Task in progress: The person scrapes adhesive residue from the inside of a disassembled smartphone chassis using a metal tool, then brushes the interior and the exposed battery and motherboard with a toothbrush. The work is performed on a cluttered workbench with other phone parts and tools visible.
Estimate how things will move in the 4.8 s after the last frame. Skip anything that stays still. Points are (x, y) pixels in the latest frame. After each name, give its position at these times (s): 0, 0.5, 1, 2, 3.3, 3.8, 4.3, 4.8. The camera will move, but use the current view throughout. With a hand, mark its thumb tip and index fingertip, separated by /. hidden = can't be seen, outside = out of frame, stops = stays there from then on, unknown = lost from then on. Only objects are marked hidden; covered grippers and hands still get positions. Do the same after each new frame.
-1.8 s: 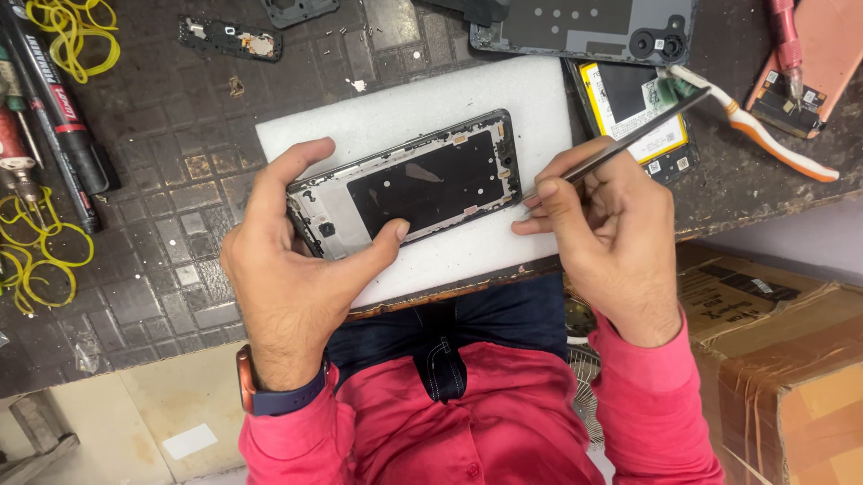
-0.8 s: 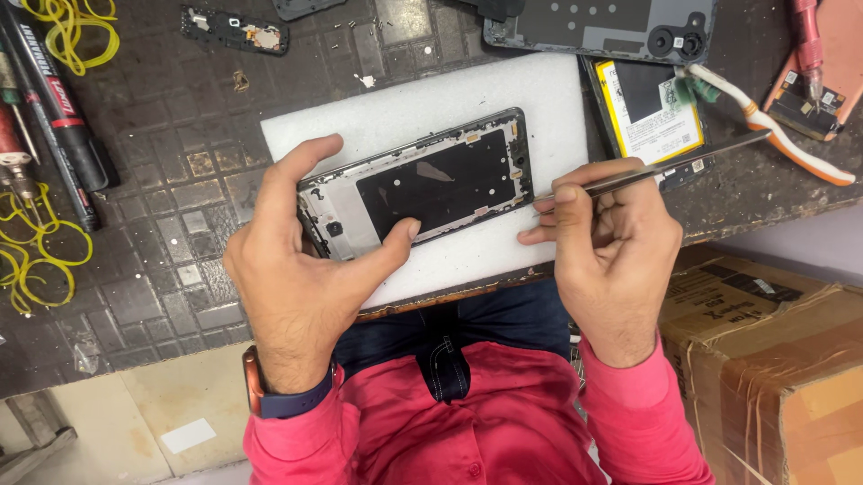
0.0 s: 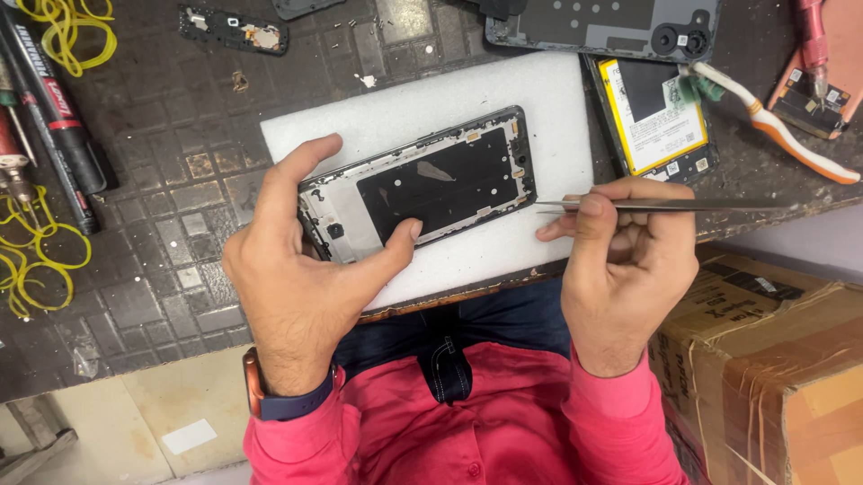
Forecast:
metal tweezers: (662, 205) (654, 205) (645, 206) (650, 216) (618, 228) (506, 261) (472, 279) (579, 241)
left hand: (407, 221)/(330, 144) (408, 220)/(327, 136) (408, 217)/(331, 134) (410, 224)/(338, 168) (420, 232)/(353, 180) stops
right hand: (592, 194)/(603, 202) (584, 194)/(586, 198) (566, 197)/(568, 196) (609, 201)/(639, 202) (585, 215)/(608, 216) (483, 255)/(504, 250) (453, 270)/(473, 259) (559, 224)/(581, 224)

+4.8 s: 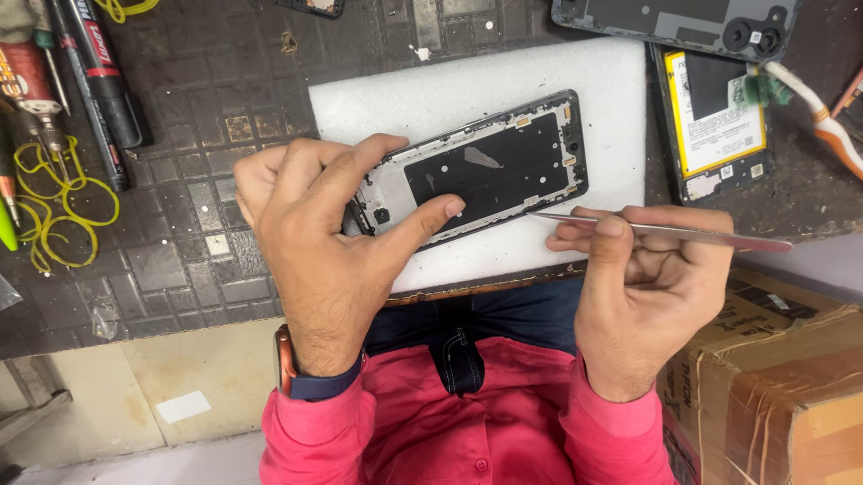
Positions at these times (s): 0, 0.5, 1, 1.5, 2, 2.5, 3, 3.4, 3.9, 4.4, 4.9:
disassembled smartphone chassis: (467, 172) (467, 170) (461, 172) (467, 176) (466, 183) (436, 191) (476, 214) (433, 176) (497, 213) (500, 214) (503, 207)
metal tweezers: (659, 230) (640, 232) (749, 156) outside stops
white and orange toothbrush: (828, 128) (828, 128) (828, 128) (828, 128) (839, 133) (831, 232) (616, 240) (612, 259) (636, 195) (582, 299) (571, 306)
white foam pad: (484, 164) (484, 164) (484, 164) (484, 164) (484, 164) (484, 164) (466, 156) (469, 168) (470, 175) stops
left hand: (454, 205)/(396, 146) (454, 204)/(396, 148) (454, 210)/(389, 154) (454, 210)/(398, 153) (455, 221)/(391, 171) (391, 220)/(338, 201) (404, 274)/(399, 212) (480, 223)/(481, 171) (520, 212)/(523, 185) (519, 206)/(523, 181) (519, 205)/(524, 176)
right hand: (614, 212)/(639, 215) (593, 215)/(616, 219) outside outside (835, 142)/(862, 148) (858, 229)/(844, 221) (587, 256)/(616, 180) (591, 276)/(615, 195) (638, 222)/(676, 145) (604, 329)/(585, 273) (593, 333)/(549, 289)

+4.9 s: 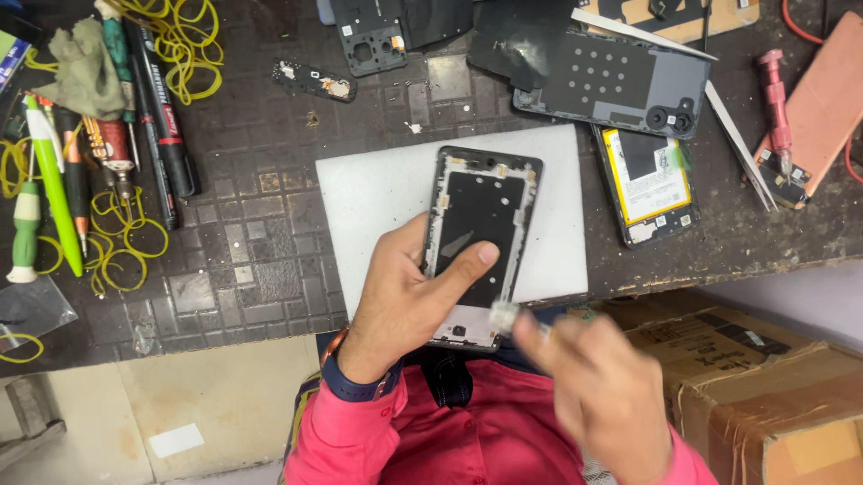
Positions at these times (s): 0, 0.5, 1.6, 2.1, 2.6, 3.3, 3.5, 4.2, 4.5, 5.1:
disassembled smartphone chassis: (479, 248) (482, 257) (487, 264) (425, 232) (392, 231) (392, 228) (382, 221) (512, 253) (460, 223) (455, 209)
white and orange toothbrush: (539, 330) (546, 312) (569, 336) (546, 367) (488, 339) (483, 356) (547, 334) (686, 229) (595, 170) (551, 318)
white foam pad: (456, 224) (456, 224) (456, 224) (456, 224) (456, 224) (456, 224) (456, 224) (423, 219) (399, 228) (400, 220)
left hand: (489, 246)/(494, 225) (496, 259)/(500, 234) (497, 272)/(502, 247) (444, 233)/(446, 202) (406, 219)/(418, 184) (393, 216)/(405, 176) (371, 216)/(393, 174) (433, 244)/(363, 175) (437, 237)/(416, 209) (447, 222)/(410, 183)
right hand: (559, 354)/(518, 314) (557, 318)/(519, 296) (572, 339)/(548, 324) (540, 368)/(521, 344) (494, 356)/(472, 324) (481, 370)/(471, 337) (523, 327)/(542, 289) (633, 210)/(627, 218) (561, 169)/(556, 161) (543, 319)/(566, 261)

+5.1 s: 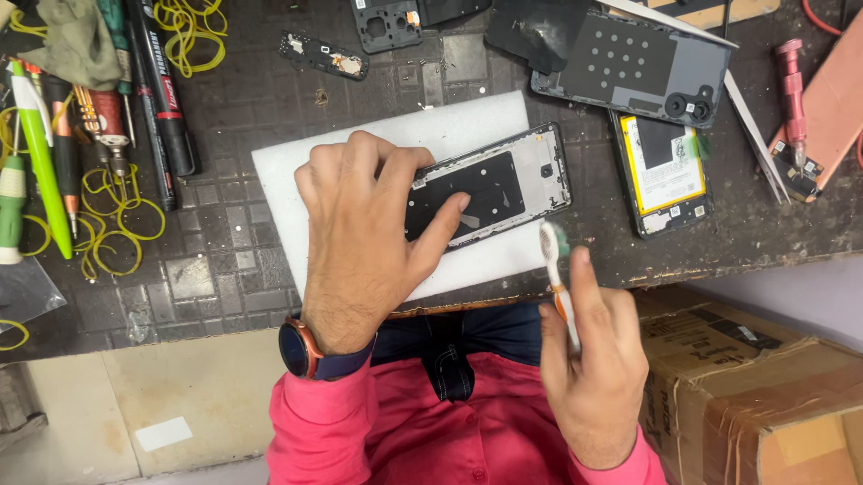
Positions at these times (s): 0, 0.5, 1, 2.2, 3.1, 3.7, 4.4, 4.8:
white and orange toothbrush: (562, 303) (570, 285) (557, 277) (578, 277) (560, 258) (446, 328) (465, 290) (591, 312)
left hand: (462, 202)/(426, 159) (463, 204)/(439, 163) (468, 200)/(444, 160) (467, 204)/(438, 162) (468, 200)/(441, 155) (468, 201)/(440, 157) (474, 199)/(446, 155) (467, 202)/(437, 157)
right hand: (553, 305)/(583, 245) (558, 304)/(579, 245) (550, 306)/(559, 248) (565, 310)/(578, 251) (543, 317)/(558, 250) (482, 379)/(462, 320) (492, 336)/(473, 273) (554, 305)/(575, 269)

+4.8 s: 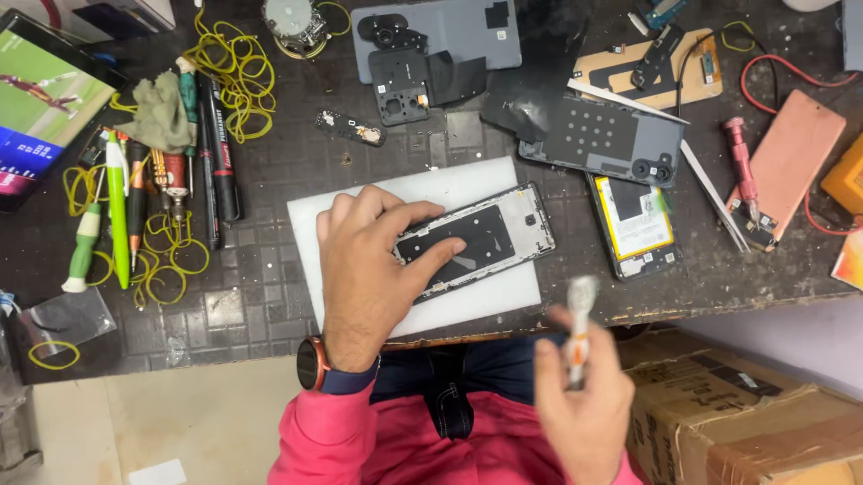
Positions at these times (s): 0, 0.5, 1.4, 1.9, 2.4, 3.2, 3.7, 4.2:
disassembled smartphone chassis: (472, 242) (477, 246) (466, 265) (481, 250) (482, 222) (422, 209) (421, 209) (445, 226)
white and orange toothbrush: (577, 348) (553, 309) (549, 289) (603, 268) (601, 264) (529, 327) (545, 343) (529, 335)
white foam pad: (418, 249) (418, 249) (421, 257) (471, 268) (471, 228) stops
left hand: (462, 247)/(437, 211) (469, 249)/(442, 214) (455, 272)/(434, 243) (459, 265)/(454, 238) (463, 249)/(469, 188) (429, 228)/(453, 163) (421, 225)/(460, 158) (409, 209)/(474, 159)
right hand: (544, 341)/(561, 309) (515, 322)/(570, 292) (536, 304)/(548, 299) (587, 284)/(609, 298) (584, 281)/(603, 292) (527, 341)/(549, 306) (531, 351)/(556, 322) (501, 302)/(515, 278)

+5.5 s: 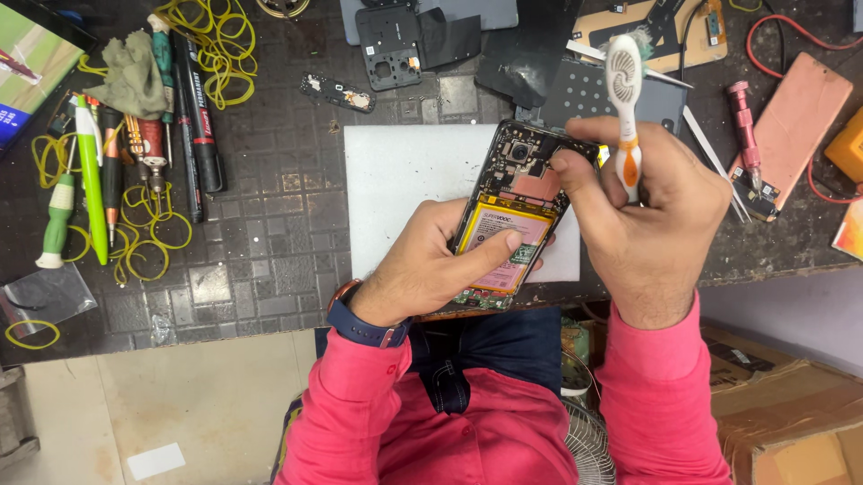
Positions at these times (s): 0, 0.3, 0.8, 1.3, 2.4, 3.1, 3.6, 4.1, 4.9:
white and orange toothbrush: (630, 155) (633, 155) (600, 238) (597, 206) (564, 193) (613, 170) (607, 158) (561, 213) (607, 178)
right hand: (567, 156)/(584, 135) (565, 160)/(592, 138) (561, 218)/(585, 210) (567, 206)/(582, 194) (558, 162)/(570, 152) (571, 156)/(599, 161) (571, 162)/(592, 150) (561, 178)/(564, 150) (563, 158)/(589, 154)

